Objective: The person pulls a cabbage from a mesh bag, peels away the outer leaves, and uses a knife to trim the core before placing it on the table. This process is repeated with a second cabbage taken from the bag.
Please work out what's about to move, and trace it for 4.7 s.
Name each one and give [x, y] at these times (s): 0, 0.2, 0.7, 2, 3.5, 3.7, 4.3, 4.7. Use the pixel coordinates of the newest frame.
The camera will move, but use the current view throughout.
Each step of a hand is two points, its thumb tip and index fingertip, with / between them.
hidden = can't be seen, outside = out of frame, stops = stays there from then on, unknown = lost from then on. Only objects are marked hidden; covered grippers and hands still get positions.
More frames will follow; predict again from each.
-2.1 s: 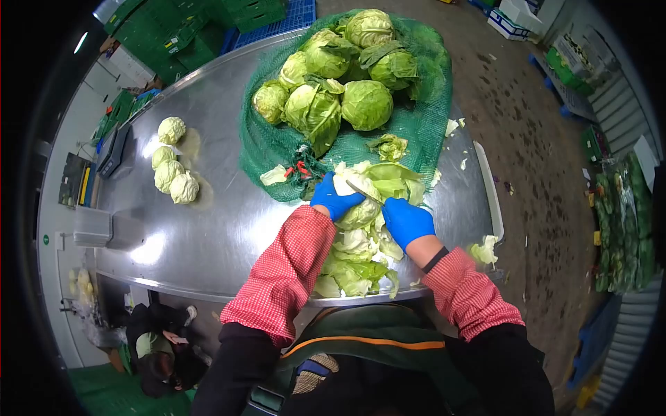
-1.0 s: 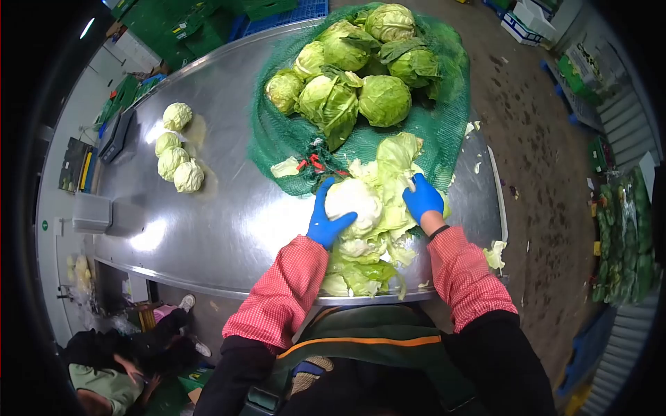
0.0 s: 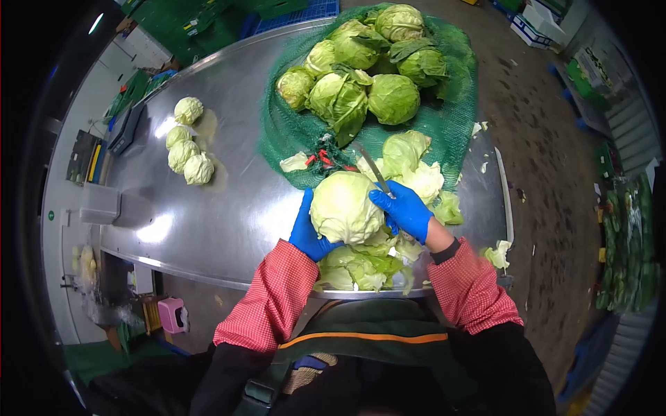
pale green cabbage: [347, 208] [319, 207] [196, 190] [174, 236] stops
large leafy cabbage: [339, 104] [339, 104] [339, 104] [333, 205] [351, 190] [352, 194] [326, 203] [318, 202]
knife: [378, 175] [364, 176] [391, 206] [393, 202] hidden hidden [365, 201] [362, 204]
left hand: [306, 188]/[343, 187] [280, 197]/[313, 191] [197, 199]/[216, 197] [319, 219]/[294, 196] [368, 198]/[340, 156] [364, 198]/[340, 159] [326, 205]/[290, 169] [313, 204]/[287, 168]
right hand: [371, 194]/[372, 193] [356, 196]/[356, 197] [402, 227]/[404, 204] [383, 212]/[380, 204] [387, 214]/[388, 211] [386, 217]/[388, 215] [370, 216]/[372, 216] [351, 222]/[367, 196]

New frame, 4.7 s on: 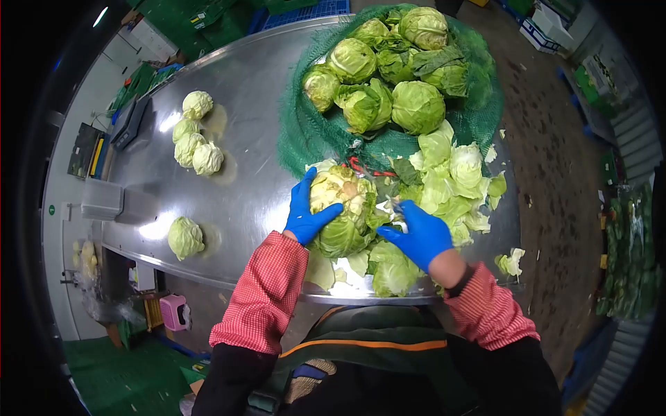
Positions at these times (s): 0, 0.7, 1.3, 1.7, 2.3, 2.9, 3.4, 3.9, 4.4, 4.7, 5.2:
large leafy cabbage: [342, 208] [341, 216] [337, 222] [337, 222] [335, 220] [328, 233] [327, 234] [358, 213] [377, 217] [378, 218] [376, 229]
knife: [393, 213] [378, 219] [367, 223] [368, 212] hidden hidden [382, 199] [381, 182] [399, 216] [408, 199] hidden
left hand: [339, 210]/[311, 171] [335, 227]/[312, 184] [337, 209]/[311, 187] [336, 208]/[307, 187] [339, 221]/[305, 197] [329, 232]/[288, 195] [320, 221]/[314, 196] [347, 225]/[331, 219] [380, 223]/[359, 187] [380, 231]/[360, 191] [383, 254]/[366, 213]
right hand: [382, 232]/[397, 205] [384, 168]/[395, 152] [395, 240]/[396, 236] [391, 235]/[394, 233] [351, 211]/[352, 183] [337, 231]/[352, 187] [383, 224]/[390, 202] [371, 217]/[390, 189] [415, 242]/[419, 236] [411, 221]/[416, 214] [400, 187]/[405, 175]

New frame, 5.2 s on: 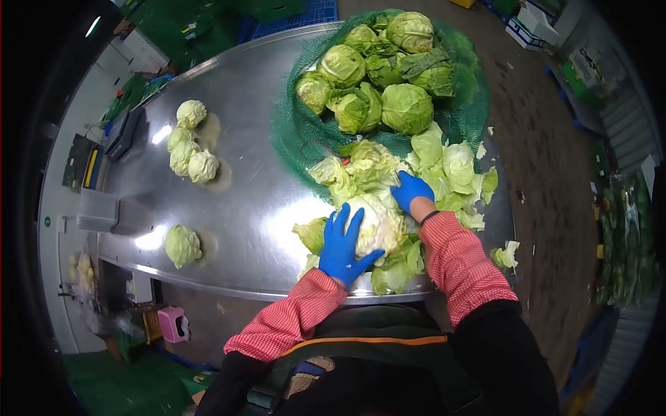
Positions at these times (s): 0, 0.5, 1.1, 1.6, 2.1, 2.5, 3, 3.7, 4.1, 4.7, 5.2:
large leafy cabbage: [371, 227] [366, 243] [360, 229] [355, 230] [348, 242] [343, 241] [344, 225] [383, 203] [370, 220] [348, 229] [366, 230]
knife: hidden hidden [431, 172] [396, 200] [375, 205] [358, 209] [366, 207] hidden hidden hidden [399, 224]
left hand: [380, 251]/[361, 210] [361, 267]/[353, 217] [363, 245]/[335, 206] [357, 248]/[330, 213] [347, 270]/[321, 232] [349, 265]/[313, 221] [350, 238]/[318, 205] [389, 230]/[353, 191] [378, 245]/[349, 200] [350, 251]/[322, 212] [372, 258]/[341, 216]
right hand: [393, 186]/[397, 175] [406, 168]/[418, 158] [431, 195]/[432, 194] [401, 217]/[406, 219] [378, 207]/[388, 200] [354, 235]/[368, 219] [372, 222]/[379, 214] [412, 213]/[417, 215] [388, 204]/[399, 187] [348, 233]/[382, 194] [386, 252]/[400, 232]

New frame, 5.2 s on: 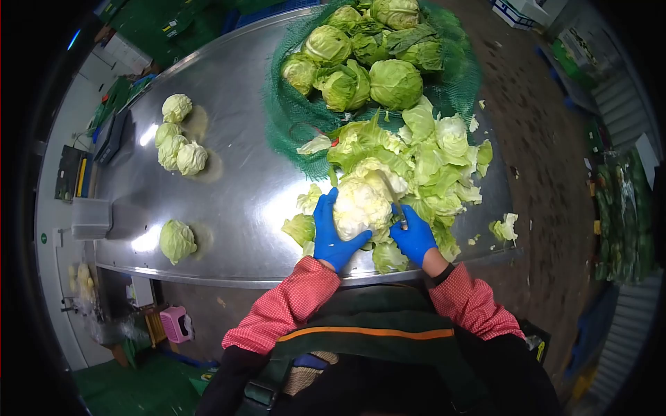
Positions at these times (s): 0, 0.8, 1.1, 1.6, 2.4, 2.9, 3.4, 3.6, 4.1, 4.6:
large leafy cabbage: [361, 206] [335, 210] [335, 203] [321, 197] [303, 197] [313, 183] [308, 203] [291, 216] [297, 214] [307, 189]
knife: [394, 199] hidden hidden [361, 183] [334, 188] [328, 164] [324, 143] [325, 145] [322, 148] [328, 194]
left hand: [369, 235]/[335, 193] [322, 220]/[312, 184] [322, 201]/[307, 170] [333, 210]/[292, 191] [320, 209]/[274, 199] [335, 192]/[290, 168] [325, 227]/[285, 193] [299, 237]/[268, 214] [282, 208]/[271, 192] [317, 208]/[279, 174]
right hand: [383, 228]/[396, 208] [395, 223]/[406, 200] [350, 180]/[355, 171] [365, 193]/[365, 186] [336, 199]/[342, 197] [350, 174]/[354, 172] [328, 160]/[334, 152] [331, 163]/[337, 155] [319, 189]/[332, 152] [350, 205]/[352, 200]

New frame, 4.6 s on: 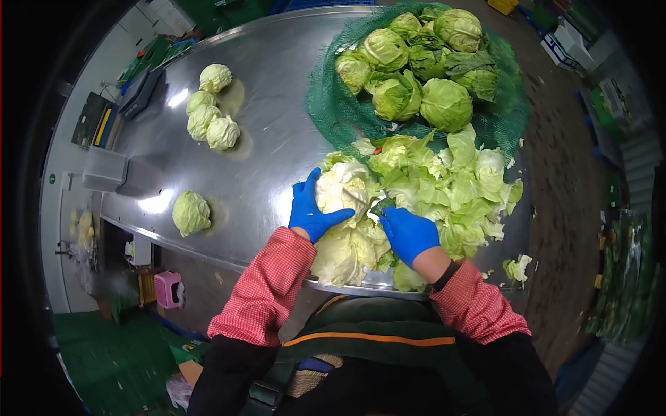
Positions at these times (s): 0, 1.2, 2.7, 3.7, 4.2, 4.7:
large leafy cabbage: [342, 193] [325, 217] [315, 201] [340, 196] [342, 203] [320, 220]
knife: [364, 204] [379, 164] [347, 177] [353, 198] [372, 184] [362, 168]
left hand: [350, 215]/[317, 172] [336, 245]/[300, 200] [283, 190]/[294, 173] [347, 213]/[321, 170] [353, 221]/[322, 177] [324, 241]/[296, 199]
right hand: [385, 220]/[387, 215] [374, 180]/[387, 175] [342, 186]/[344, 182] [368, 220]/[374, 217] [373, 196]/[383, 194] [360, 187]/[371, 178]

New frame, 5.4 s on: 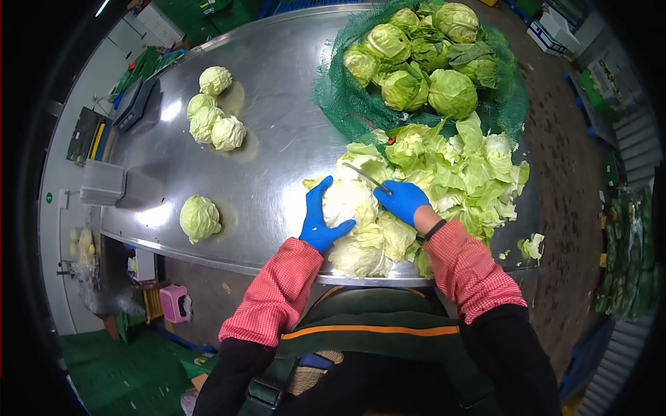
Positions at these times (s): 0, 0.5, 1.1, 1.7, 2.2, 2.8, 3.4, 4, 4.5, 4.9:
large leafy cabbage: [349, 205] [348, 199] [337, 200] [353, 179] [351, 178] [367, 191] [390, 180] [358, 203] [365, 195] [372, 190]
knife: [369, 179] [360, 169] [382, 170] [385, 141] [425, 157] [389, 178] [397, 166] [404, 155] [381, 186] [394, 173]
left hand: [353, 225]/[328, 182] [351, 218]/[329, 176] [338, 207]/[314, 178] [334, 185]/[314, 166] [315, 177]/[340, 166] [373, 215]/[345, 170] [406, 198]/[373, 158] [365, 232]/[337, 188] [372, 220]/[342, 176] [384, 217]/[366, 169]
right hand: [371, 198]/[377, 189] [358, 205]/[363, 180] [383, 201]/[385, 180] [372, 216]/[382, 146] [413, 195]/[426, 169] [389, 188]/[391, 173] [423, 194]/[424, 178] [408, 170]/[415, 157] [383, 199]/[386, 172] [387, 194]/[396, 179]

